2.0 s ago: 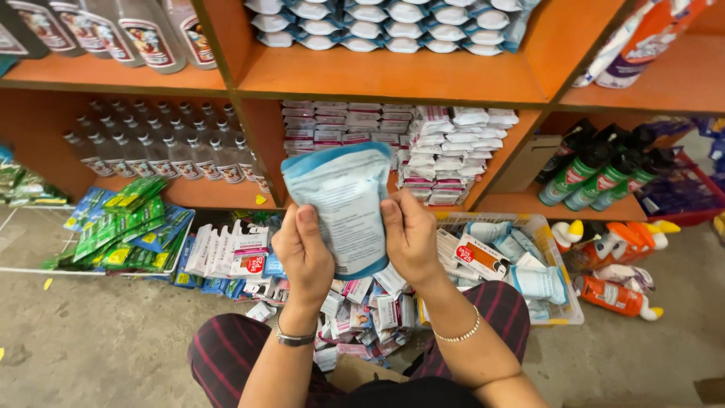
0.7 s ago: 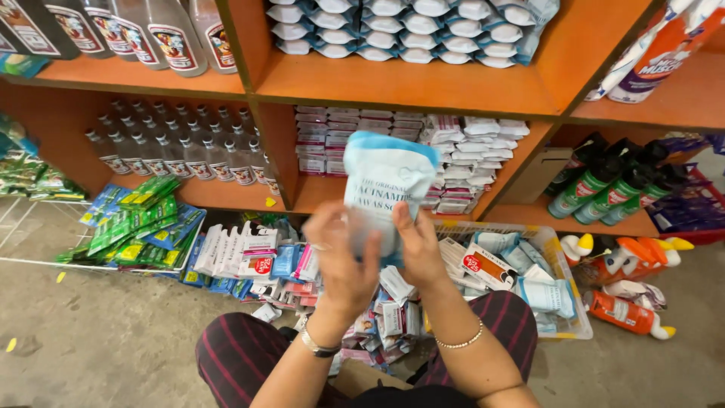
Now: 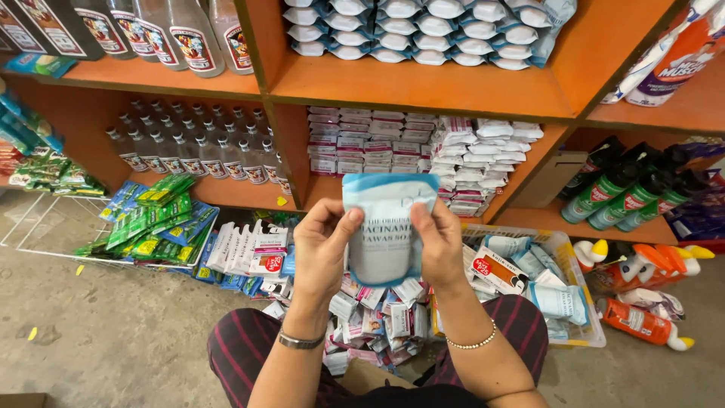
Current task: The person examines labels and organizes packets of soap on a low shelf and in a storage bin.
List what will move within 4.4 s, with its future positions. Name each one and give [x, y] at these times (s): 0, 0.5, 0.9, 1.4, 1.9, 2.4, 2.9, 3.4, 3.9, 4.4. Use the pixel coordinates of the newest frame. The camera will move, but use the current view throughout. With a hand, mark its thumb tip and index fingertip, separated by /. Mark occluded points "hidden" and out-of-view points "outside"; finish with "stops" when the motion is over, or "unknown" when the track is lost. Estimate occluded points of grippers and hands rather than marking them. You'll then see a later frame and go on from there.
blue and white niacinamide soap pouch: [386, 229] [398, 257] [422, 379] [435, 354] [407, 269] [395, 255] [399, 234] [392, 217] [393, 205] [395, 205]
left hand: [357, 212]/[356, 214] [372, 241]/[364, 235] unknown
right hand: [407, 214]/[400, 195] [438, 231]/[430, 224] [560, 392]/[555, 400] [489, 345]/[482, 334] [422, 215]/[414, 215] [416, 203]/[409, 202] [434, 191]/[421, 198] [423, 194]/[419, 208] [429, 197]/[422, 212] [432, 209]/[423, 226]

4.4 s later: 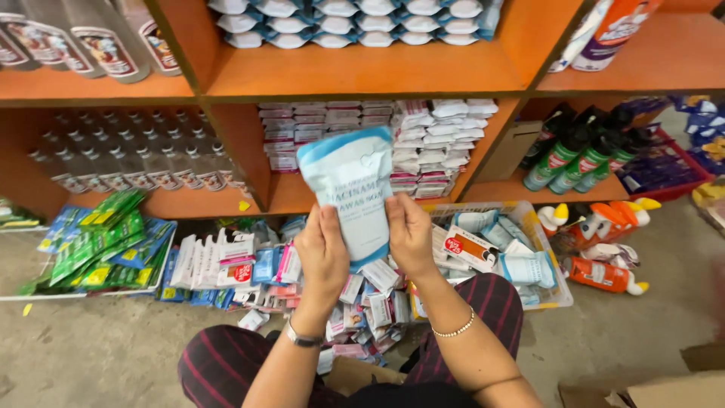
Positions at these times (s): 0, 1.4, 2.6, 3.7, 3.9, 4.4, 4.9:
blue and white niacinamide soap pouch: [353, 197] [411, 241] [367, 241] [391, 284] [393, 283] [406, 274] [393, 260]
left hand: [328, 203]/[335, 219] [396, 311]/[418, 261] [373, 279]/[357, 250] [371, 252]/[373, 252] [366, 250]/[370, 256] [384, 226]/[390, 227] [361, 224]/[353, 248]
right hand: [392, 198]/[385, 216] [430, 314]/[421, 276] [390, 287]/[400, 248] [408, 251]/[404, 260] [414, 251]/[414, 250] [435, 226]/[427, 241] [431, 215]/[420, 224]

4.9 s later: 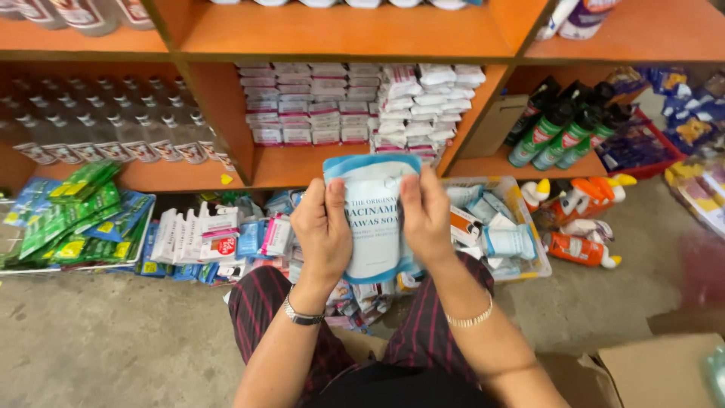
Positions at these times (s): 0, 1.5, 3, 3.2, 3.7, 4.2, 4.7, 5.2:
blue and white niacinamide soap pouch: [372, 219] [382, 150] outside outside outside outside hidden hidden
left hand: [339, 182]/[331, 208] [371, 211]/[341, 164] outside outside outside outside [495, 330]/[500, 327] [536, 366]/[520, 348]
right hand: [408, 173]/[398, 184] [386, 193]/[407, 156] outside outside outside outside [335, 207]/[329, 196] [426, 213]/[428, 208]

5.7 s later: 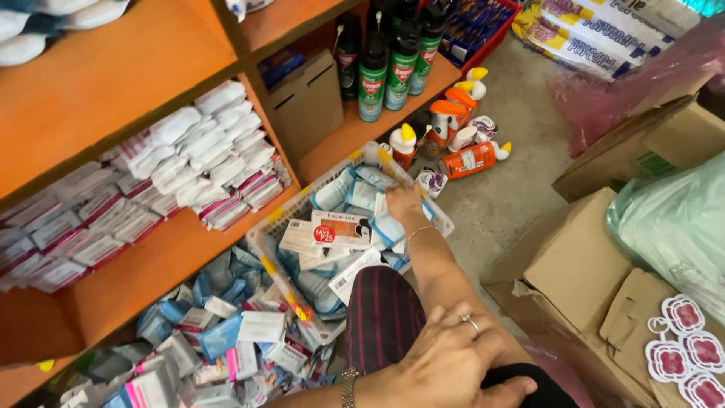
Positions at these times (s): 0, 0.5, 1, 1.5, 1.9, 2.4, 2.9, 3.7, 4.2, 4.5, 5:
blue and white niacinamide soap pouch: [397, 224] [394, 217] [342, 237] outside hidden outside outside outside outside outside outside
left hand: [523, 397]/[489, 343] [518, 378]/[483, 331] [616, 386]/[619, 373] [290, 348]/[285, 340] outside outside outside outside outside outside outside
right hand: [391, 199]/[390, 194] [391, 198]/[389, 197] [345, 212]/[347, 212] [266, 248]/[260, 243] outside outside outside/[229, 398] outside [198, 403]/[189, 400] [175, 405]/[182, 402] outside

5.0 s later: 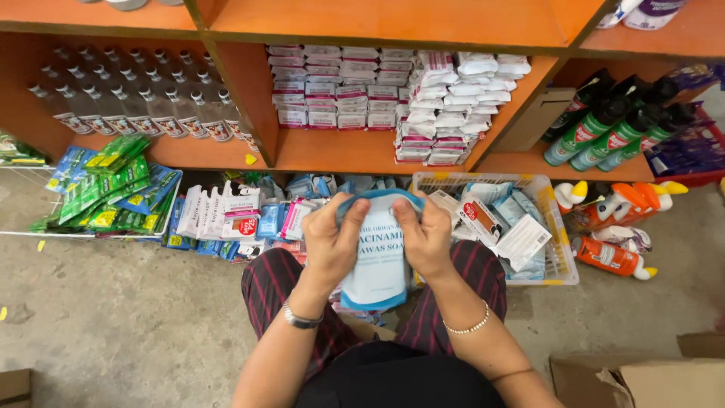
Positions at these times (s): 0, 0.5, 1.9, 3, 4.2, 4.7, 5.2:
blue and white niacinamide soap pouch: [377, 249] [382, 236] [362, 212] [355, 169] [368, 163] [364, 167] [366, 156]
left hand: [365, 203]/[360, 212] [348, 201]/[344, 217] [331, 208]/[334, 224] [362, 213]/[351, 180] [350, 216]/[367, 191] [353, 218]/[368, 199] [334, 204]/[326, 176]
right hand: [398, 205]/[396, 213] [406, 202]/[406, 199] [398, 197]/[397, 216] [377, 215]/[370, 177] [399, 215]/[383, 182] [401, 210]/[382, 187] [412, 215]/[395, 186]

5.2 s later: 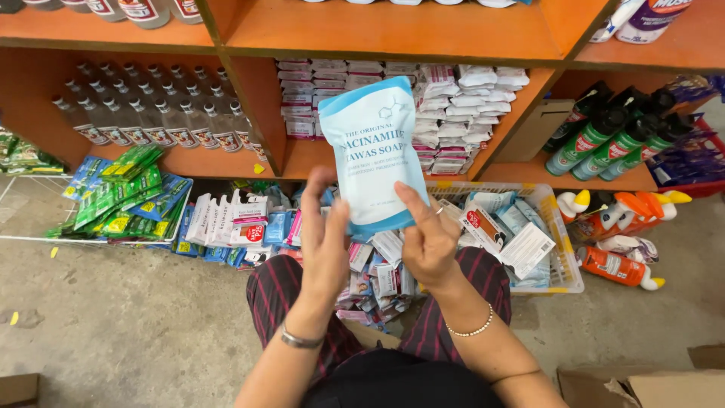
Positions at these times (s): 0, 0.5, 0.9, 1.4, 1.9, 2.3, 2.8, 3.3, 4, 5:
blue and white niacinamide soap pouch: [375, 156] [378, 172] [379, 178] [381, 204] [386, 224] [388, 238] [388, 246] [380, 252] [371, 244] [370, 241]
left hand: [343, 202]/[336, 176] [346, 199]/[344, 206] [348, 203]/[350, 223] [349, 200]/[344, 219] [347, 206]/[351, 222] [350, 212]/[358, 214] [364, 216]/[371, 200] [370, 213]/[357, 213] [352, 196]/[353, 210] [359, 190]/[357, 196]
right hand: [418, 214]/[402, 185] [420, 197]/[415, 210] [421, 196]/[412, 218] [420, 197]/[402, 193] [430, 205]/[417, 208] [432, 208]/[415, 204] [431, 215]/[415, 208] [414, 209]/[411, 201] [396, 191]/[385, 195] [388, 197]/[382, 202]

